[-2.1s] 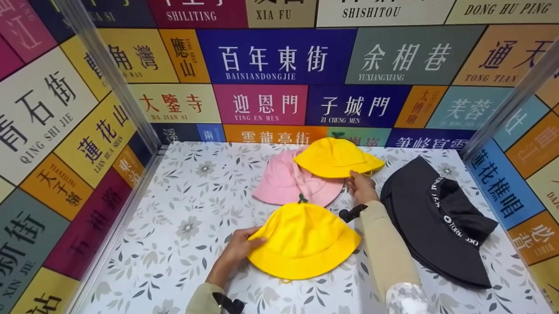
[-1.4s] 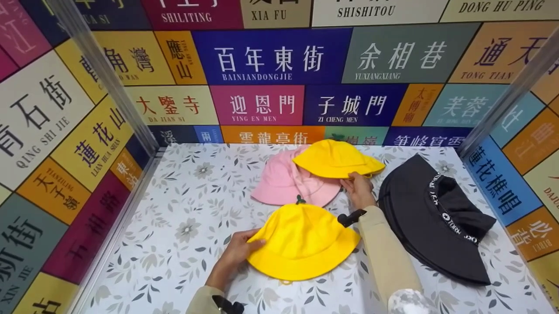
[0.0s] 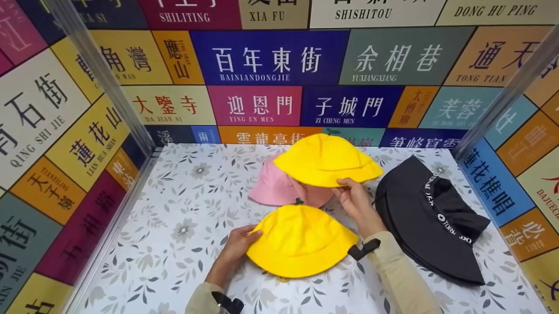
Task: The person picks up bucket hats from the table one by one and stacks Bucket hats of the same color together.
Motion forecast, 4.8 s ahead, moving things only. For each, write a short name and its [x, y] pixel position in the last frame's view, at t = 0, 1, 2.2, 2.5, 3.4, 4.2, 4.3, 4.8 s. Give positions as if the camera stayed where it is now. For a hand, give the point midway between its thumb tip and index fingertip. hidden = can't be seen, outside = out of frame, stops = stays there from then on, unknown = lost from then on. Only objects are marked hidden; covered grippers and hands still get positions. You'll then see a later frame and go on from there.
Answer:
yellow bucket hat with green sprout: [300, 241] [293, 250] [300, 255] [298, 254] [301, 250] [297, 247] stops
yellow bucket hat with green sprout: [327, 160] [310, 201] [302, 230] [301, 231] [302, 235] [296, 230] stops
left hand: [268, 225] [257, 217] [269, 222] [268, 223] [270, 226] [262, 218] [269, 222] [270, 231]
right hand: [345, 173] [334, 217] [329, 248] [353, 228] [356, 226] [345, 229] [346, 228] [347, 219]

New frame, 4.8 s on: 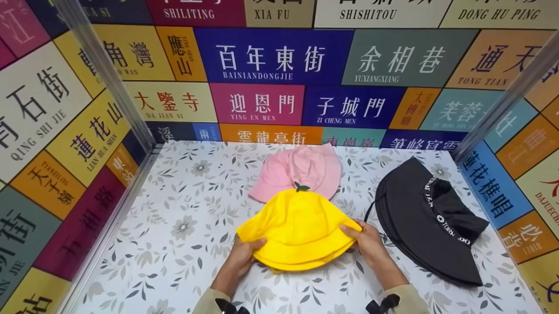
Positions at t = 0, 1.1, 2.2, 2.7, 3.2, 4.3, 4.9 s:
yellow bucket hat with green sprout: [299, 244] [284, 242] [193, 193] hidden hidden [191, 201] [191, 202]
yellow bucket hat with green sprout: [297, 226] [281, 225] [185, 179] hidden hidden [178, 195] [179, 197]
left hand: [271, 230] [255, 229] [173, 192] unknown
right hand: [347, 219] [342, 225] [345, 216] [341, 200] [334, 195] [326, 185] [328, 186]

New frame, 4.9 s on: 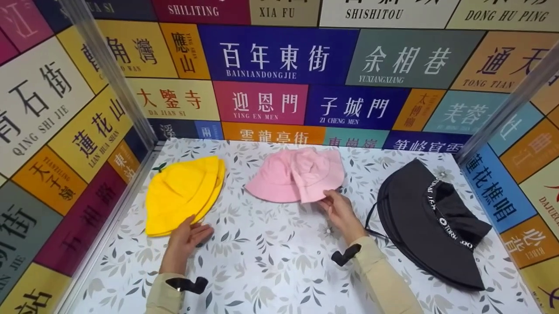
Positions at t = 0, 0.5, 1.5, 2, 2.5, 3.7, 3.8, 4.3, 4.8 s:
pale pink bucket hat: [317, 174] [318, 177] [301, 201] [299, 208] [308, 224] [306, 244] stops
left hand: [204, 213] [250, 206] [281, 188] [281, 193] [279, 203] [276, 220] [277, 221] [271, 216] [257, 196]
right hand: [330, 187] [333, 176] [307, 212] [312, 223] unknown

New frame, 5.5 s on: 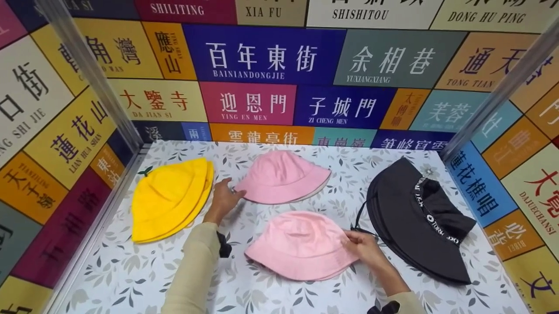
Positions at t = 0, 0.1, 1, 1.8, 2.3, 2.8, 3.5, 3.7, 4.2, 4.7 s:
pink bucket hat with cream lining: [282, 177] [282, 178] [284, 177] [285, 179] [274, 182] [277, 186] [284, 198] [286, 200] [283, 197] [277, 193]
left hand: [244, 180] [245, 181] [253, 185] [258, 187] [252, 185] [258, 180] [255, 199] [255, 197] [257, 192] [268, 182]

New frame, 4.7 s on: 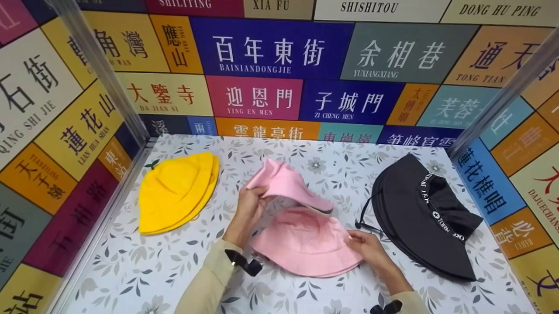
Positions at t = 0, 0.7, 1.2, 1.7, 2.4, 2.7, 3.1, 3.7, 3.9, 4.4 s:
pale pink bucket hat: [306, 242] [306, 248] [302, 253] [309, 249] [309, 248] [309, 248] [310, 248] [308, 247] [307, 249] [305, 223]
pink bucket hat with cream lining: [285, 184] [310, 197] [303, 222] [301, 233] [303, 234] [302, 234] [307, 236] [306, 234] [305, 237] [304, 212]
left hand: [273, 177] [300, 183] [282, 199] [263, 219] [273, 214] [273, 213] [273, 215] [270, 226] [268, 227] [268, 206]
right hand: [348, 232] [355, 231] [353, 224] [353, 224] [347, 231] [347, 235] [352, 239] [352, 233] [350, 234] [348, 213]

